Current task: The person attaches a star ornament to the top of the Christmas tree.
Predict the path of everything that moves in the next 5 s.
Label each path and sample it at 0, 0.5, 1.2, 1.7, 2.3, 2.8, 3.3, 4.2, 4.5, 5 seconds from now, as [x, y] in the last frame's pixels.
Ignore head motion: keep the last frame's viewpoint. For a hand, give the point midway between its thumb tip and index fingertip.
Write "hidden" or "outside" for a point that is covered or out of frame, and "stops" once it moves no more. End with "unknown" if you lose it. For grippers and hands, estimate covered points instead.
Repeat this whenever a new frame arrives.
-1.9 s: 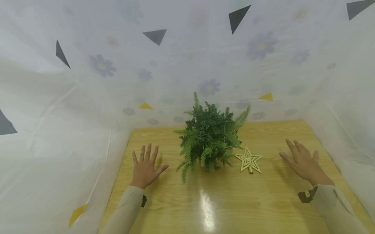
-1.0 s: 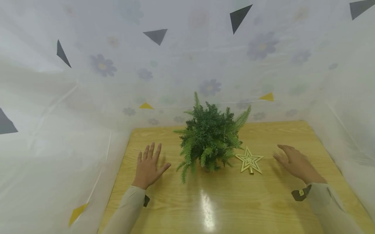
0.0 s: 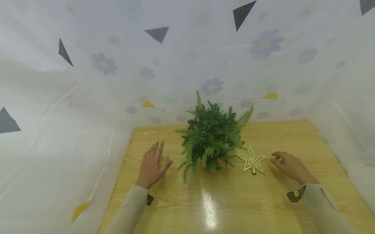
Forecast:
gold star tree topper: [251, 160] [251, 160] [251, 160] [251, 160] [251, 160] [252, 160] [251, 160] [255, 157] [255, 157] [258, 153]
left hand: [169, 151] [169, 148] [172, 144] [176, 142] [177, 141] [178, 141] [178, 141] [177, 140] stops
right hand: [272, 158] [270, 161] [267, 160] [262, 166] [260, 169] [261, 170] [262, 170] [266, 171] [265, 171] [263, 166]

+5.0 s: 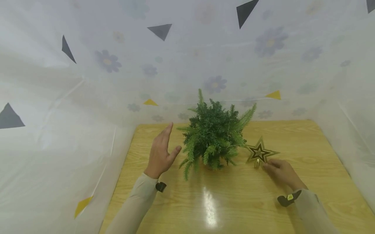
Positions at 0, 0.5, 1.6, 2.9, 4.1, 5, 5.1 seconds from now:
gold star tree topper: [260, 153] [259, 149] [259, 139] [269, 129] [274, 120] [281, 111] [282, 110]
left hand: [178, 135] [180, 133] [180, 133] [181, 130] [183, 128] stops
right hand: [265, 166] [264, 162] [264, 152] [273, 145] [276, 138] [283, 131] [284, 130]

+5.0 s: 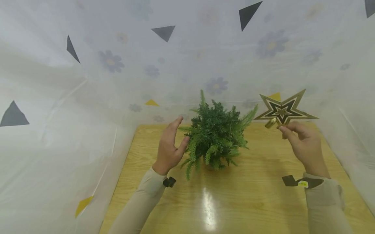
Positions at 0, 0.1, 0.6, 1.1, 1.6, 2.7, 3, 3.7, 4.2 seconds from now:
gold star tree topper: [282, 112] [283, 111] [286, 106] [287, 102] [284, 94] [278, 86] [277, 84] [269, 82] [263, 82]
left hand: [187, 126] [187, 126] [189, 126] [190, 126] [190, 124] [194, 121] [196, 123] [196, 121] [198, 120]
right hand: [284, 132] [284, 131] [286, 125] [287, 122] [284, 117] [279, 108] [278, 107] [269, 104] [266, 105]

